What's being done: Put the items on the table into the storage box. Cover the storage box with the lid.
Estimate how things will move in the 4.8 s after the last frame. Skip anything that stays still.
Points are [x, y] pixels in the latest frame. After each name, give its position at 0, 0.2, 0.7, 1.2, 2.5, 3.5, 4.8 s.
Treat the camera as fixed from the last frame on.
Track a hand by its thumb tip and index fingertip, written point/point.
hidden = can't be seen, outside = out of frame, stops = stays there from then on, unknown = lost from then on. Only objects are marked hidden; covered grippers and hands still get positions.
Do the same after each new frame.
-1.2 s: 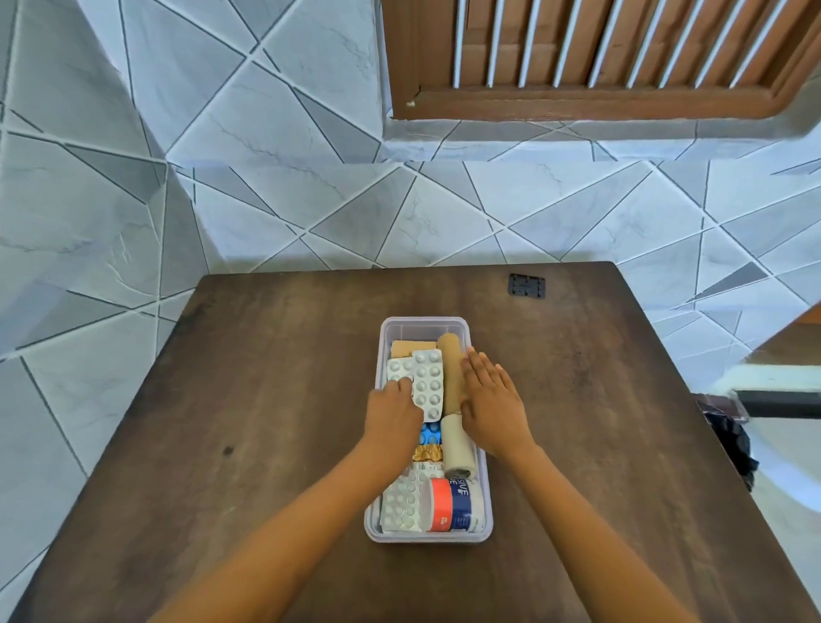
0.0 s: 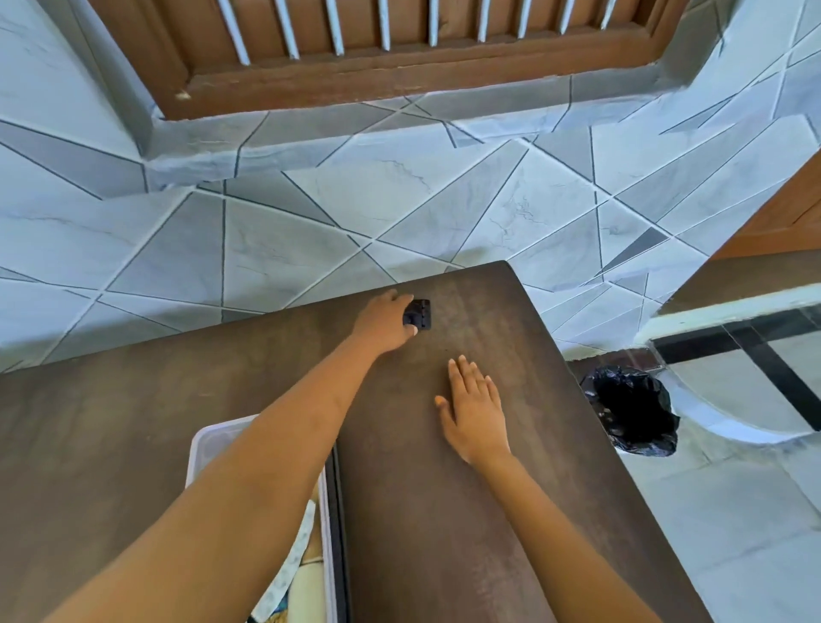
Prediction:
black blister pack: [416, 313] [416, 313] [355, 382] outside outside stops
clear plastic storage box: [263, 527] [263, 527] [263, 527] [263, 527] [134, 621] outside outside
dark gray box lid: [339, 540] [339, 540] [339, 540] [339, 540] [339, 540] [339, 540] [317, 524]
left hand: [415, 326]/[408, 291] [409, 325]/[411, 292] [335, 370]/[336, 367] outside/[230, 617] outside outside/[183, 619] [209, 564]/[216, 554]
right hand: [441, 390]/[453, 359] [440, 400]/[450, 376] [418, 418]/[437, 380] [297, 606]/[320, 524] outside/[208, 555] [304, 598]/[325, 557] outside/[251, 580]

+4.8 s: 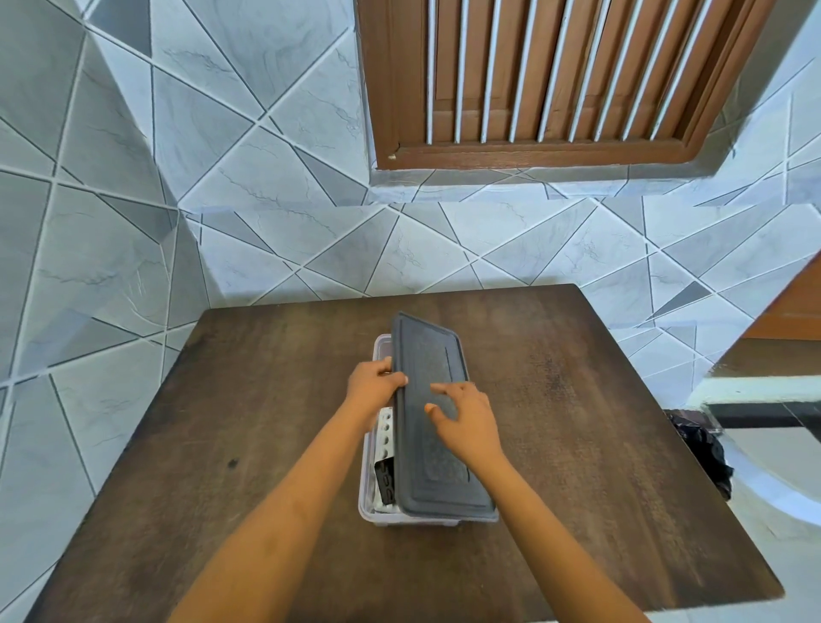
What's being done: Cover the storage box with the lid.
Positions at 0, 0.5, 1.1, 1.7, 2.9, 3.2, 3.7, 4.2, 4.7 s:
clear plastic storage box: [385, 443] [414, 523] [416, 523] hidden hidden hidden hidden hidden [413, 396]
dark gray box lid: [436, 417] [416, 425] [416, 423] [415, 418] [413, 420] [412, 421] [415, 422] [414, 394] [411, 330]
left hand: [404, 380]/[406, 378] [372, 394]/[364, 380] [375, 405]/[374, 409] [374, 433]/[368, 429] [378, 337]/[381, 346] [379, 325]/[381, 340] [382, 337]/[382, 348] [392, 433]/[386, 414] [389, 356]/[375, 357]
right hand: [428, 403]/[431, 385] [457, 415]/[461, 412] [454, 421]/[454, 424] [455, 438]/[458, 440] [443, 347]/[447, 353] [447, 326]/[445, 335] [445, 340]/[450, 346] [436, 435]/[444, 395] [431, 353]/[448, 332]

